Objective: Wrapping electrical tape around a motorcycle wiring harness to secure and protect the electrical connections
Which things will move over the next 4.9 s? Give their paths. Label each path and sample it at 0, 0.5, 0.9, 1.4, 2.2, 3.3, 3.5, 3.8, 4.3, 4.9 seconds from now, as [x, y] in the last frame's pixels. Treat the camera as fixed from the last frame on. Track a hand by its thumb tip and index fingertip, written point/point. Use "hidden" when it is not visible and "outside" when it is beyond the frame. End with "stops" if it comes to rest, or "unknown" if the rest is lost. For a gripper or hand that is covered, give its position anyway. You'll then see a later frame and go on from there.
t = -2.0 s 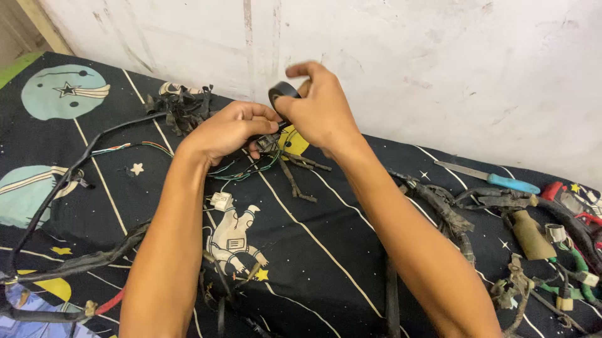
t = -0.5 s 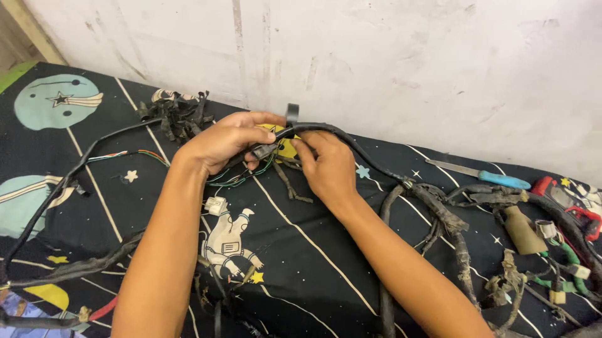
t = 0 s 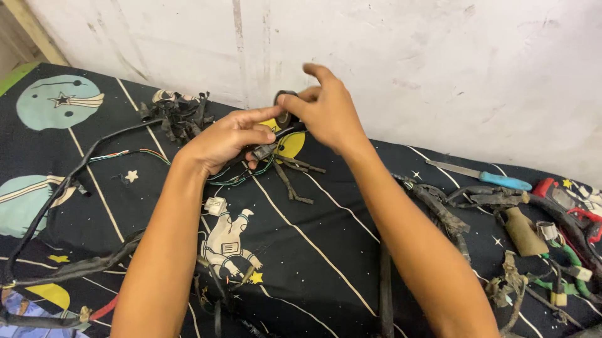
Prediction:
black electrical tape roll: [285, 108] [289, 100] [304, 142] [301, 143] [296, 121] [277, 96] [290, 113] [296, 159] [298, 148] [297, 121]
left hand: [271, 138]/[282, 110] [274, 133]/[286, 132] [273, 129]/[283, 129] [275, 130]/[279, 134] [275, 138]/[291, 120] [277, 134]/[272, 143] [278, 134]/[278, 144] [279, 136]/[281, 145] [281, 139]/[285, 151] [281, 137]/[296, 125]
right hand: [278, 102]/[304, 72] [292, 100]/[293, 69] [289, 144]/[302, 125] [305, 146]/[309, 141] [301, 143]/[301, 137] [281, 108]/[296, 73] [284, 125]/[306, 102] [300, 144]/[305, 147] [290, 151]/[301, 152] [325, 128]/[329, 138]

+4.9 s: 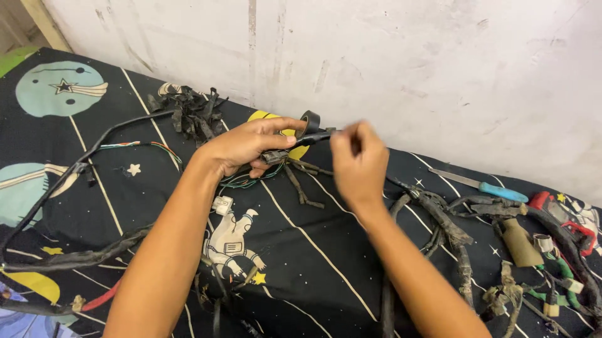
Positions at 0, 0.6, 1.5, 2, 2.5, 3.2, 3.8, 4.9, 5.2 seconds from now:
black electrical tape roll: [309, 123] [312, 113] [322, 154] [316, 134] [314, 138] [320, 114] [320, 151] [319, 117] [323, 114]
right hand: [337, 132]/[339, 142] [314, 128]/[323, 83] [318, 166]/[323, 161] [315, 158]/[323, 152] [301, 126]/[309, 113] [324, 126]/[334, 79] [321, 162]/[326, 156] [317, 118]/[333, 78] [321, 125]/[332, 98]

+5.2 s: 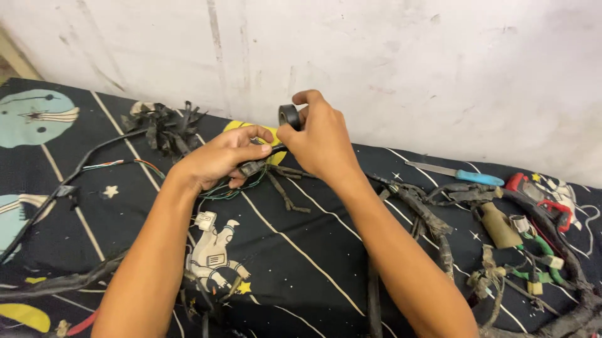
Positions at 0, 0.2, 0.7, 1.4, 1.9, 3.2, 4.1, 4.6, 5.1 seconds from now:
black electrical tape roll: [290, 118] [295, 123] [297, 157] [291, 155] [295, 153] [285, 135] [298, 155] [291, 154] [290, 140]
black motorcycle wiring harness: [278, 148] [279, 148] [276, 146] [292, 145] [295, 139] [286, 141] stops
left hand: [269, 148]/[273, 142] [272, 146]/[283, 142] [268, 145]/[281, 144] [276, 152]/[273, 162] [286, 148]/[278, 158] [284, 146]/[279, 159] [283, 136]/[275, 157] [285, 133]/[279, 153] [284, 160]/[273, 161]
right hand: [288, 129]/[297, 102] [295, 136]/[302, 96] [306, 175]/[303, 155] [290, 166]/[300, 162] [294, 163]/[295, 155] [273, 125]/[282, 109] [304, 137]/[299, 151] [287, 161]/[290, 154] [297, 116]/[299, 131]

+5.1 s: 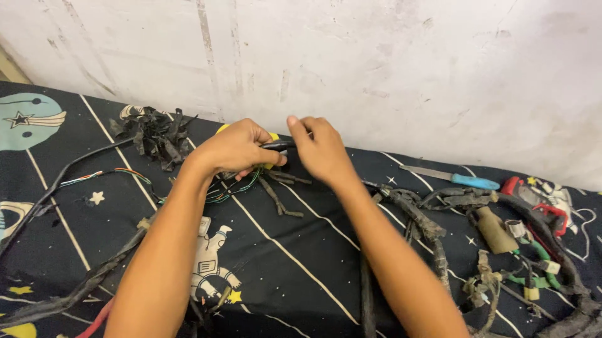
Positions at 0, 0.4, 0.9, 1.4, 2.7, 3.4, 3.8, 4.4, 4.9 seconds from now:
black electrical tape roll: [284, 144] [283, 132] [281, 118] [286, 154] [287, 134] [292, 122] [289, 158] [288, 157] [285, 142]
left hand: [278, 164]/[267, 165] [279, 162]/[268, 165] [280, 158]/[278, 154] [276, 159]/[278, 152] [277, 154]/[277, 142] [287, 156]/[277, 146] [278, 163]/[277, 157] [284, 164]/[278, 163] [276, 158]/[275, 152]
right hand: [291, 119]/[293, 134] [268, 129]/[272, 124] [284, 114]/[295, 94] [288, 157]/[295, 150] [278, 116]/[297, 106] [299, 129]/[309, 102] [291, 169]/[298, 158] [291, 168]/[288, 162] [275, 126]/[288, 114]

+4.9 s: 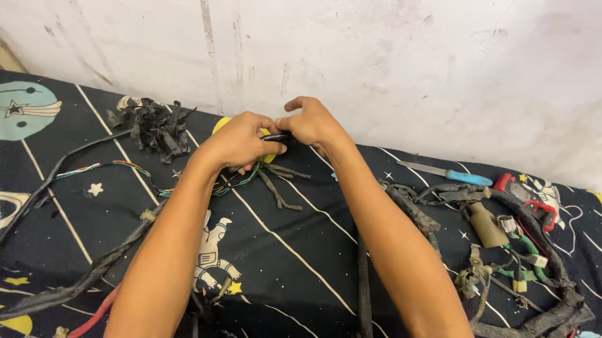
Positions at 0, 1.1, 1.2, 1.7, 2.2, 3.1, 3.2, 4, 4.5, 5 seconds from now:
black electrical tape roll: [285, 137] [297, 153] [295, 154] [292, 149] [289, 139] [292, 115] [294, 116] [292, 154] [295, 134] [295, 136]
left hand: [277, 152]/[276, 146] [284, 155]/[281, 150] [282, 153]/[281, 150] [288, 158]/[283, 153] [284, 158]/[277, 155] [289, 154]/[284, 153] [288, 154]/[288, 151] [279, 153]/[281, 152] [285, 150]/[285, 143] [283, 150]/[281, 141]
right hand: [276, 121]/[288, 110] [305, 151]/[307, 148] [304, 155]/[304, 153] [286, 167]/[298, 150] [304, 117]/[307, 122] [292, 105]/[301, 90] [294, 110]/[303, 94] [295, 166]/[292, 154] [310, 145]/[305, 149] [283, 123]/[301, 111]

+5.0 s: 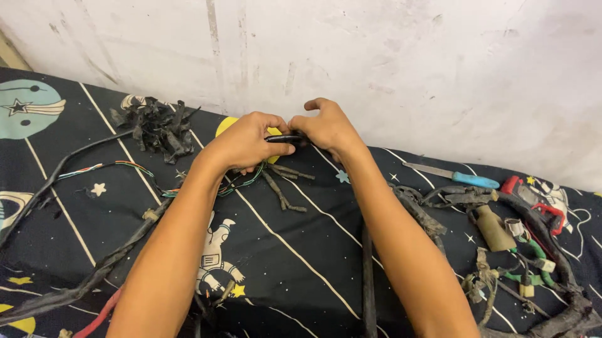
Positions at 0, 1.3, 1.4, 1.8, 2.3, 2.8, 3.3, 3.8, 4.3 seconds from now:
black electrical tape roll: [298, 136] [295, 152] [298, 151] [298, 140] [298, 128] [310, 122] [304, 148] [302, 149] [301, 129]
left hand: [286, 151]/[284, 142] [296, 153]/[287, 152] [295, 158]/[286, 155] [293, 155]/[288, 150] [298, 159]/[283, 141] [296, 147]/[293, 146] [291, 145]/[291, 150] [296, 154]/[287, 144] [289, 149]/[292, 138]
right hand: [286, 123]/[305, 111] [292, 165]/[311, 156] [296, 166]/[313, 157] [326, 130]/[331, 126] [298, 115]/[322, 103] [319, 107]/[334, 103] [306, 153]/[315, 150] [297, 159]/[304, 151] [307, 110]/[306, 117]

